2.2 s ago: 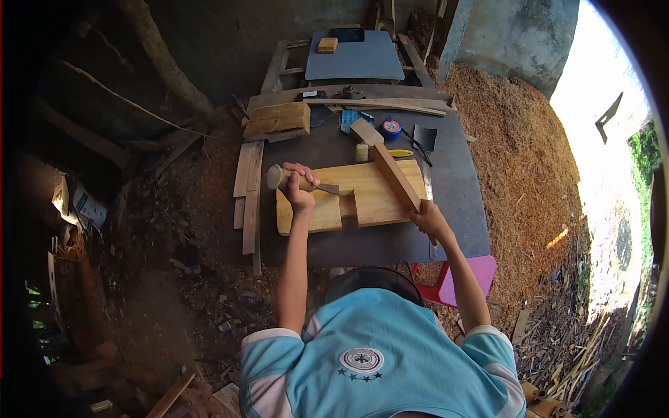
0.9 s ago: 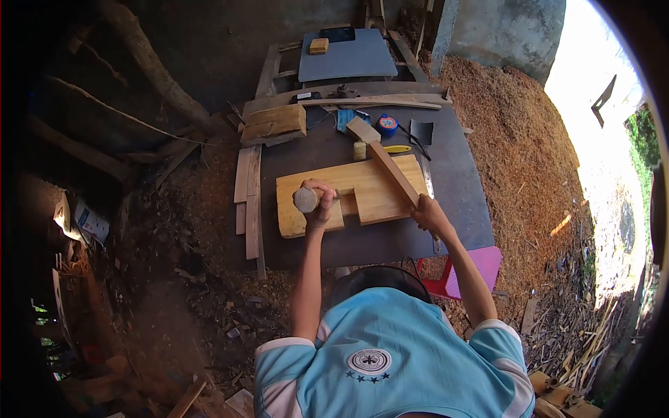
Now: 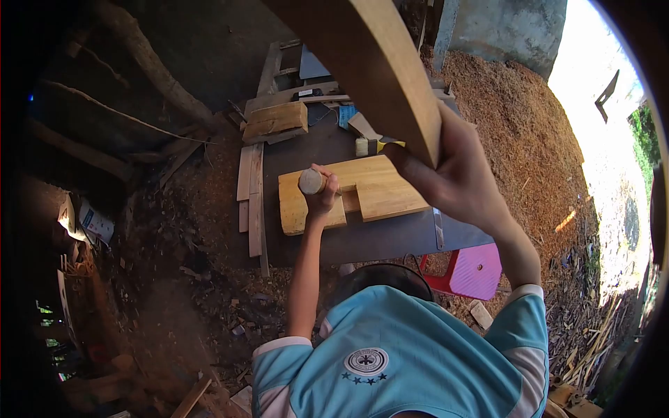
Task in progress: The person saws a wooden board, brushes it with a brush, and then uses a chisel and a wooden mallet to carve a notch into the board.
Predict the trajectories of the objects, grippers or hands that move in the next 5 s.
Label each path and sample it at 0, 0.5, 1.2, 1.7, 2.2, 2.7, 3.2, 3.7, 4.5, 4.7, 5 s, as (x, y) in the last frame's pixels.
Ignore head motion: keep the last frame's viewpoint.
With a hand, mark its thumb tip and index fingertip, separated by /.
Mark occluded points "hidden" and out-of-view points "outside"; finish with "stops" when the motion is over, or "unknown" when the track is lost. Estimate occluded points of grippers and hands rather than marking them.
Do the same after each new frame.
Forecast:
chisel with a round wooden handle: (319, 185) (324, 179) (328, 158) (303, 174) (321, 156) (335, 145) (328, 145) (350, 142) (352, 146) stops
long wooden block mallet: (371, 63) (307, 41) (474, 43) (378, 154) (376, 153) (376, 152) (376, 151) (377, 152) (385, 114) (583, 30) (393, 124)
left hand: (335, 177)/(331, 175) (340, 167)/(335, 171) (343, 148)/(339, 158) (303, 155)/(301, 160) (326, 145)/(324, 147) (347, 146)/(347, 145) (333, 136)/(333, 138) (365, 140)/(358, 147) (368, 149)/(362, 148) (368, 149)/(362, 150) (366, 155)/(363, 151)
right hand: (393, 153)/(407, 129) (407, 177)/(414, 132) (428, 123)/(432, 93) (390, 192)/(392, 191) (382, 180)/(385, 181) (382, 179)/(383, 182) (382, 180)/(384, 182) (379, 180)/(381, 183) (428, 179)/(430, 170) (537, 65)/(538, 62) (414, 180)/(416, 171)

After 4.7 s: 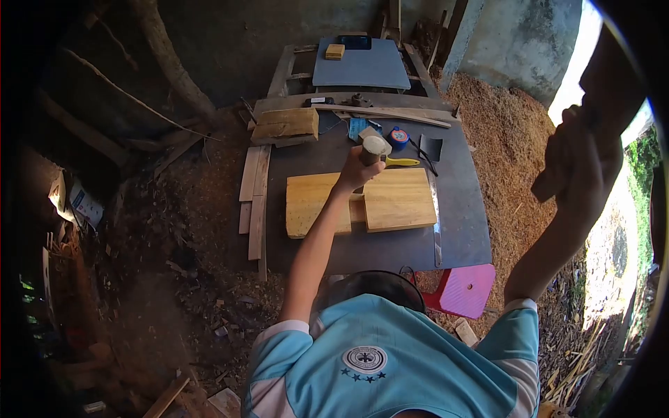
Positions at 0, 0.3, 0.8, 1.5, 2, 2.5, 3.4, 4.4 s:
chisel with a round wooden handle: (368, 159) (367, 161) (366, 181) (330, 166) (326, 173) (345, 156) (350, 151) (355, 148)
long wooden block mallet: (606, 94) (415, 144) (402, 149) (394, 156) (391, 158) (389, 157) (387, 157) (380, 91)
left hand: (384, 165)/(378, 165) (381, 170)/(378, 166) (376, 188)/(372, 182) (335, 159)/(330, 161) (334, 165)/(329, 168) (353, 150)/(350, 154) (363, 152)/(357, 154) (370, 153)/(364, 156)
right hand: (564, 117)/(564, 113) (430, 199)/(431, 191) (398, 182)/(400, 182) (393, 186)/(397, 188) (393, 188)/(397, 189) (394, 187)/(397, 187) (392, 187)/(394, 187) (415, 153)/(413, 138)

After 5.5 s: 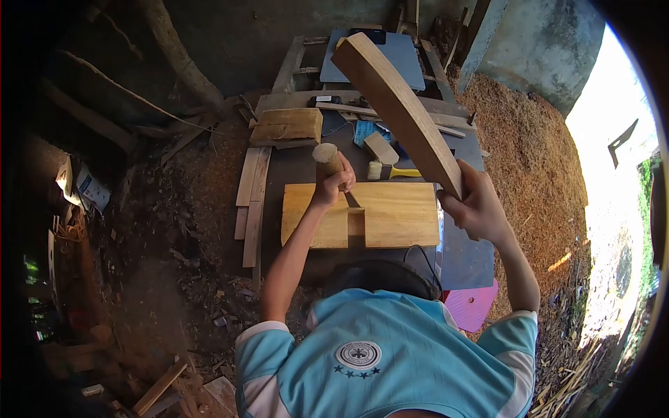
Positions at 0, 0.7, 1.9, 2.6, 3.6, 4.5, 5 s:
chisel with a round wooden handle: (336, 172) (339, 173) (347, 175) (352, 167) (333, 165) (337, 170) (343, 171)
long wooden block mallet: (402, 115) (388, 129) (416, 7) (439, 86) (378, 146) (375, 158) (378, 170)
left hand: (349, 174)/(344, 172) (354, 174)/(349, 174) (367, 180)/(366, 172) (365, 175)/(360, 171) (344, 154)/(339, 158) (345, 154)/(344, 157) (348, 150)/(348, 153)
right hand: (444, 197)/(451, 188) (432, 199)/(434, 183) (469, 126)/(467, 95) (468, 188)/(475, 165) (427, 219)/(441, 206) (420, 221)/(432, 204) (424, 228)/(435, 213)

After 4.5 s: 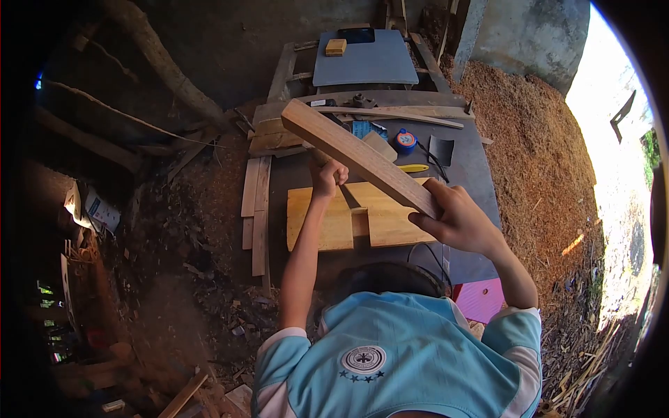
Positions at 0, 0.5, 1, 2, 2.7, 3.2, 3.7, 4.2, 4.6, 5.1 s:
chisel with a round wooden handle: (332, 173) (340, 174) (345, 176) (346, 165) (347, 166) (349, 170) (313, 185) (344, 173) (352, 173) (369, 167)
long wooden block mallet: (363, 159) (368, 170) (364, 170) (463, 41) (339, 94) (409, 164) stops
left hand: (339, 157)/(338, 160) (342, 153)/(343, 155) (351, 155)/(356, 160) (361, 165)/(355, 164) (362, 167)/(359, 171) (361, 173)/(358, 170) (311, 178)/(308, 176) (356, 173)/(352, 170) (365, 175)/(361, 172) (384, 171)/(379, 173)
right hand: (414, 218)/(425, 200) (419, 225)/(430, 209) (410, 218)/(423, 205) (443, 80)/(440, 66) (387, 158)/(399, 142) (414, 191)/(415, 196) stops

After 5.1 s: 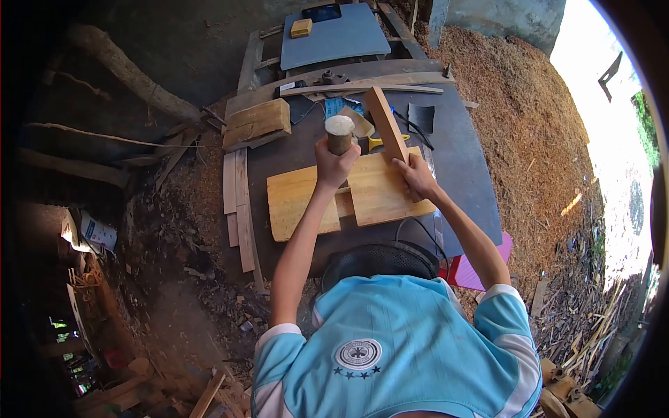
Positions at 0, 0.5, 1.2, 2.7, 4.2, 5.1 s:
chisel with a round wooden handle: (340, 145) (314, 158) (330, 150) (336, 151) (282, 171) (317, 147)
long wooden block mallet: (388, 132) (390, 132) (390, 133) (366, 41) (372, 128) (365, 132)
left hand: (355, 147)/(351, 149) (327, 155)/(323, 154) (344, 154)/(341, 154) (352, 156)/(348, 157) (280, 163)/(275, 160) (332, 147)/(331, 153)
right hand: (395, 159)/(399, 167) (395, 159)/(400, 167) (394, 158)/(400, 168) (408, 116)/(427, 123) (369, 156)/(375, 167) (368, 158)/(374, 168)

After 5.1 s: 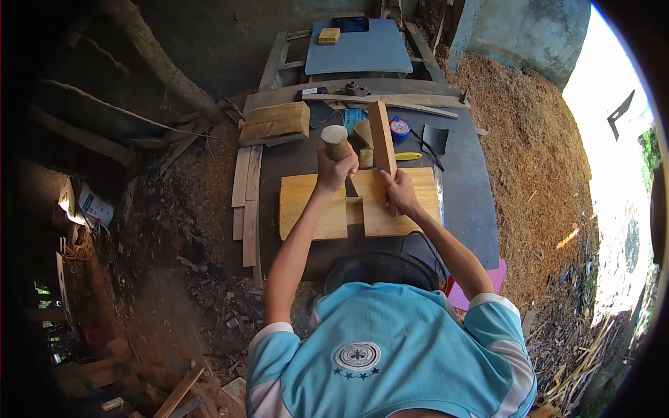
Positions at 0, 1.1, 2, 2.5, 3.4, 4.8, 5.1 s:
chisel with a round wooden handle: (340, 154) (336, 155) (339, 160) (339, 169) (345, 165) (323, 168) (323, 169)
long wooden block mallet: (383, 146) (379, 146) (444, 27) (343, 159) (356, 140) (408, 163) (407, 162)
left hand: (354, 155)/(352, 161) (351, 157)/(349, 160) (353, 165)/(350, 164) (354, 165)/(352, 169) (359, 171)/(357, 170) (334, 166)/(329, 163) (336, 170)/(331, 167)
right hand: (382, 171)/(387, 181) (382, 172)/(390, 182) (445, 84)/(440, 71) (392, 202)/(411, 193) (392, 201)/(408, 203) (409, 190)/(416, 200) (409, 192)/(418, 200)

